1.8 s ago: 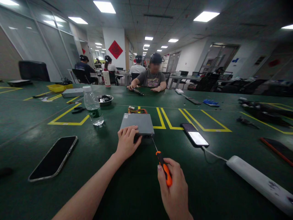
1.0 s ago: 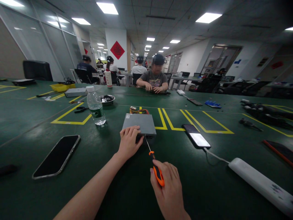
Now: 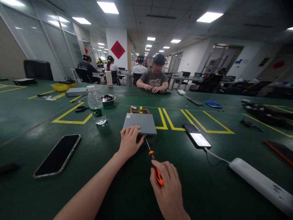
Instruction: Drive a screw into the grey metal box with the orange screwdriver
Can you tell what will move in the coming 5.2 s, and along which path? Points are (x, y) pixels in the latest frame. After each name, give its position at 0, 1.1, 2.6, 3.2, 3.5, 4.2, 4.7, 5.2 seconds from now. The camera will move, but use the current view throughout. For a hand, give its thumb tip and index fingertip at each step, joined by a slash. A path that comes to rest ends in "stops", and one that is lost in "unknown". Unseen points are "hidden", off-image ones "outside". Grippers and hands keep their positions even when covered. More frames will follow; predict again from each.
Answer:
orange and black screwdriver: (154, 161) (153, 161) (155, 161) (154, 161) (155, 161) (161, 163) (162, 162) (164, 160)
right hand: (156, 170)/(152, 163) (153, 171)/(149, 165) (155, 169)/(153, 164) (155, 170)/(151, 164) (153, 169)/(155, 159) (162, 173)/(158, 166) (161, 170)/(161, 163) (165, 167)/(162, 163)

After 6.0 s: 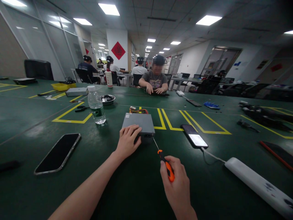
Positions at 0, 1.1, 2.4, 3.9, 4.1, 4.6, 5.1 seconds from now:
orange and black screwdriver: (163, 159) (160, 160) (151, 157) stops
right hand: (163, 164)/(164, 160) (159, 166)/(159, 160) (147, 163)/(150, 157) (147, 165)/(153, 154) (150, 164)/(150, 158) stops

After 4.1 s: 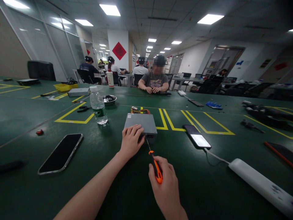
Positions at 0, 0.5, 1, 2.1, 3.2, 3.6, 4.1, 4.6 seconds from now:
orange and black screwdriver: (153, 160) (153, 160) (153, 160) (153, 160) (163, 163) (162, 161) (162, 161) (165, 159)
right hand: (153, 165)/(153, 159) (152, 166)/(153, 159) (153, 166)/(152, 159) (153, 168)/(148, 160) (162, 168)/(159, 162) (160, 167)/(157, 160) (160, 168)/(161, 162) (167, 165)/(166, 160)

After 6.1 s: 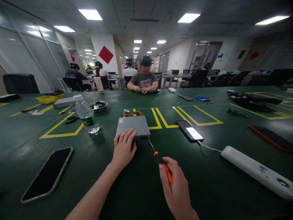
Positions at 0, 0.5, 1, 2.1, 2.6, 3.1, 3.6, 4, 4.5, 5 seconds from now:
orange and black screwdriver: (160, 160) (159, 161) (159, 162) (151, 161) (146, 164) (149, 162) (151, 159) (152, 157) (151, 157) (150, 159)
right hand: (162, 167)/(162, 160) (159, 168)/(161, 160) (160, 170)/(159, 162) (153, 171)/(150, 161) (149, 172)/(143, 171) (150, 168)/(149, 164) (153, 167)/(154, 162) (155, 163)/(159, 156) (153, 165)/(156, 157) (151, 165)/(154, 157)

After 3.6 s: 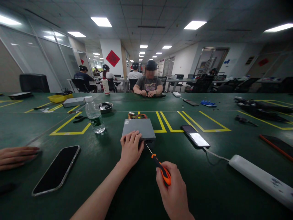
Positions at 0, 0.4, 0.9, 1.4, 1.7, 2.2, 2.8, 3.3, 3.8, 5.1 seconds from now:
orange and black screwdriver: (157, 163) (159, 160) (158, 160) (156, 162) (155, 163) (155, 163) (156, 163) (167, 167) (166, 163) (165, 165)
right hand: (159, 170)/(160, 165) (162, 167)/(165, 160) (160, 168)/(162, 160) (157, 168)/(161, 160) (157, 171)/(155, 168) (156, 171)/(156, 167) (157, 170)/(158, 163) (168, 174)/(166, 168) (168, 172)/(166, 167) (167, 172)/(164, 169)

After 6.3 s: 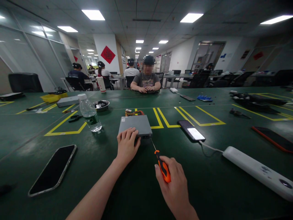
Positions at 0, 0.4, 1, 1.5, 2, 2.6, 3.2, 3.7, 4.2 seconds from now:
orange and black screwdriver: (159, 159) (160, 159) (151, 160) (155, 155) (150, 159) stops
right hand: (158, 166)/(159, 160) (160, 167)/(161, 160) (153, 168)/(151, 160) (158, 162)/(158, 157) (149, 171)/(148, 166) (151, 172)/(149, 167) (148, 173)/(148, 165) (151, 171)/(148, 170) (152, 170)/(148, 168)

